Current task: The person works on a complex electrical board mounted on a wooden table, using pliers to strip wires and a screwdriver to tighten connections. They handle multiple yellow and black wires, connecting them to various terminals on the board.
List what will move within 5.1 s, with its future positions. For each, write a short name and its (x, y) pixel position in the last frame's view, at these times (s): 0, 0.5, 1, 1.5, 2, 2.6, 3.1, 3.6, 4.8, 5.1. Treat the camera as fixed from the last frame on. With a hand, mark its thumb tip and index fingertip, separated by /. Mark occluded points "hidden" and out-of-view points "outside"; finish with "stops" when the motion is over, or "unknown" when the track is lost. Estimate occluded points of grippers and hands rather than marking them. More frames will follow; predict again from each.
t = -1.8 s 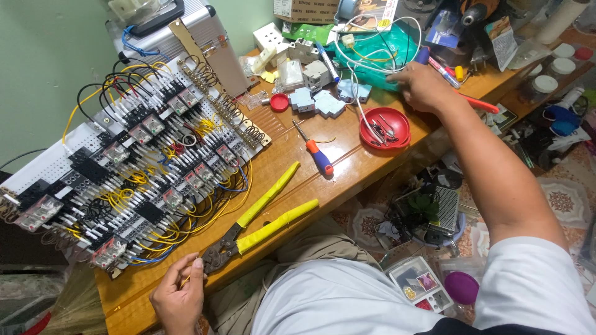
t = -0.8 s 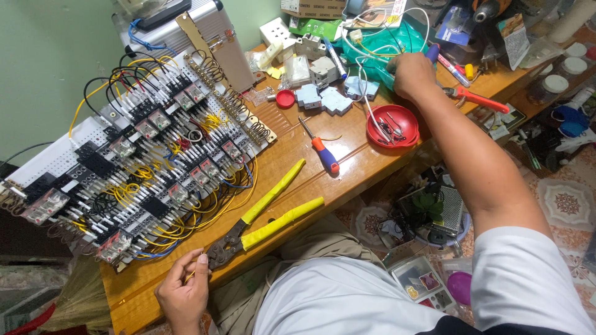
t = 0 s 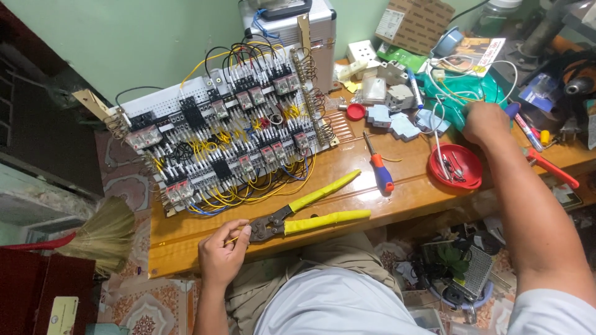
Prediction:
short yellow wire: (230, 241) (232, 239) (229, 239) (230, 237) (229, 241) (230, 242) (229, 232) (274, 129) (280, 135) (279, 137)
small white wire sleeve: hidden hidden hidden (479, 114) (477, 129) hidden hidden (321, 104) (297, 127) (296, 128)
left hand: (247, 230)/(247, 223) (247, 230)/(247, 223) (244, 228)/(242, 221) (244, 228)/(244, 221) (245, 233)/(244, 225) (245, 234)/(244, 226) (244, 221)/(248, 216) (282, 122)/(289, 116) (288, 130)/(289, 124) (290, 130)/(292, 126)
right hand: (475, 128)/(465, 123) (472, 124)/(469, 115) (470, 121)/(470, 114) (492, 115)/(491, 107) (476, 130)/(479, 128) (486, 134)/(476, 133) (473, 121)/(457, 115) (328, 106)/(323, 99) (299, 130)/(299, 119) (297, 131)/(298, 120)

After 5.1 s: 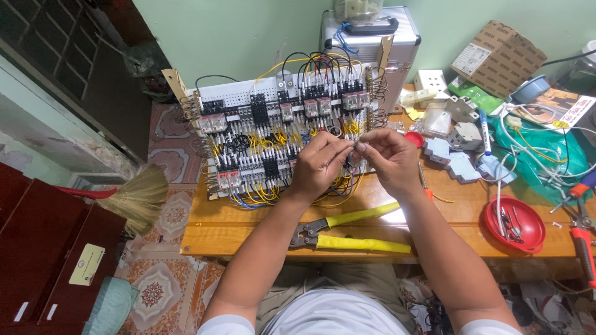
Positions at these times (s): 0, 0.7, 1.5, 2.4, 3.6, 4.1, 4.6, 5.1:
left hand: (351, 145)/(355, 142) (350, 150)/(352, 152) (353, 153)/(353, 155) (355, 155)/(357, 156) (353, 150)/(350, 155) (350, 148)/(349, 150) (351, 147)/(350, 145) (351, 149)/(350, 144)
right hand: (356, 148)/(359, 136) (354, 156)/(356, 146) (355, 153)/(356, 172) (359, 142)/(361, 163) (354, 154)/(356, 146) (361, 146)/(357, 143) (364, 145)/(360, 145) (363, 145)/(362, 146)

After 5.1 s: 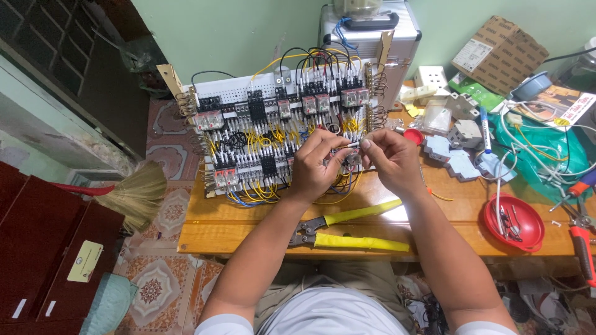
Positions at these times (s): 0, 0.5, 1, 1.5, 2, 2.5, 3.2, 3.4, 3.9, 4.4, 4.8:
orange and blue screwdriver: (428, 190) (428, 190) (428, 190) (424, 194) (422, 196) (433, 198) (402, 153) (331, 110) (259, 96) (230, 96) (256, 91)
short yellow wire: (339, 149) (342, 148) (356, 147) (300, 123) (307, 22) (323, 33) (323, 37) stops
small white wire sleeve: (354, 144) (357, 143) (367, 142) hidden hidden hidden hidden hidden hidden hidden hidden
left hand: (350, 146)/(349, 141) (349, 146)/(349, 142) (361, 157)/(361, 147) (325, 135)/(325, 128) (309, 56)/(312, 59) (322, 65)/(324, 66) (321, 71)/(316, 75) (321, 73)/(316, 76) (320, 71)/(322, 73) stops
right hand: (363, 143)/(361, 144) (368, 140)/(366, 142) (377, 135)/(373, 135) (367, 158)/(372, 150) (410, 216)/(422, 201) (441, 209)/(441, 200) (441, 178)/(438, 166) (386, 145)/(384, 135) (350, 117)/(346, 111) (328, 105)/(323, 98) (344, 100)/(335, 93)

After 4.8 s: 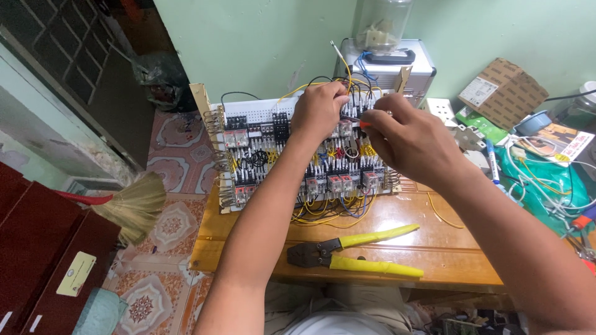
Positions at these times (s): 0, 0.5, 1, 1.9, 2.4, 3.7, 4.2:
right hand: (374, 127)/(366, 120) (372, 131)/(366, 126) (373, 126)/(366, 111) (369, 126)/(372, 115) (369, 130)/(369, 119) (358, 125)/(381, 116) (362, 129)/(370, 117)

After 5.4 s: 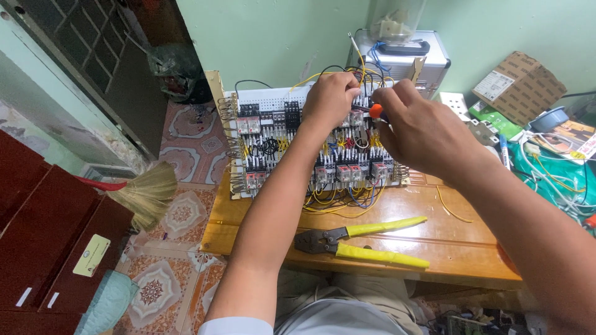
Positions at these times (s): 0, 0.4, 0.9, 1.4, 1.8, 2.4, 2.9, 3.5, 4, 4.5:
orange and blue screwdriver: (375, 111) (373, 110) (369, 112) (371, 117) (371, 122) (375, 130) (374, 123) (372, 121) (374, 116) (375, 112)
short yellow wire: (362, 63) (362, 64) (361, 64) (357, 64) (357, 61) (356, 67) (346, 75) (344, 79) (345, 76) (353, 77)
left hand: (356, 88)/(357, 91) (356, 88)/(358, 90) (356, 90)/(356, 92) (334, 51)/(360, 45) (329, 50)/(351, 45) (336, 52)/(338, 60) (330, 89)/(331, 83) (332, 96)/(331, 98) (333, 95)/(333, 98) (353, 92)/(353, 91)
right hand: (383, 122)/(379, 100) (381, 116)/(377, 92) (376, 119)/(384, 116) (370, 125)/(384, 117) (367, 130)/(378, 121) (366, 135)/(373, 122) (368, 133)/(378, 123) (370, 133)/(375, 120) (372, 121)/(377, 109) (354, 114)/(357, 106)

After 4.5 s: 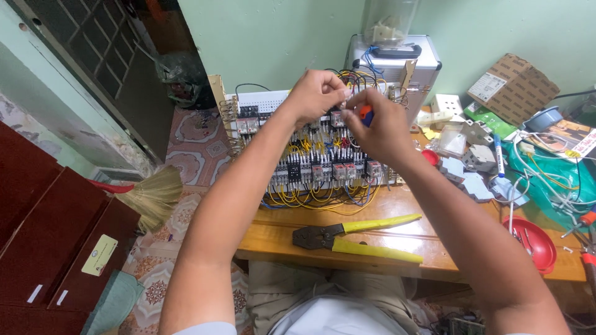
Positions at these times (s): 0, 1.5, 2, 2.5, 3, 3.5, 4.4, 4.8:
orange and blue screwdriver: (366, 113) (358, 120) (356, 125) (337, 122) (327, 126) hidden hidden hidden
left hand: (346, 94)/(347, 93) (331, 95)/(331, 94) (323, 94)/(323, 97) (324, 96)/(324, 98) (327, 98)/(324, 101) (325, 97)/(321, 102) stops
right hand: (347, 114)/(350, 107) (355, 131)/(347, 116) (362, 132)/(373, 120) (337, 129)/(340, 123) (332, 141)/(330, 139) (325, 126)/(319, 118) (335, 125)/(322, 118) (338, 126)/(321, 115)

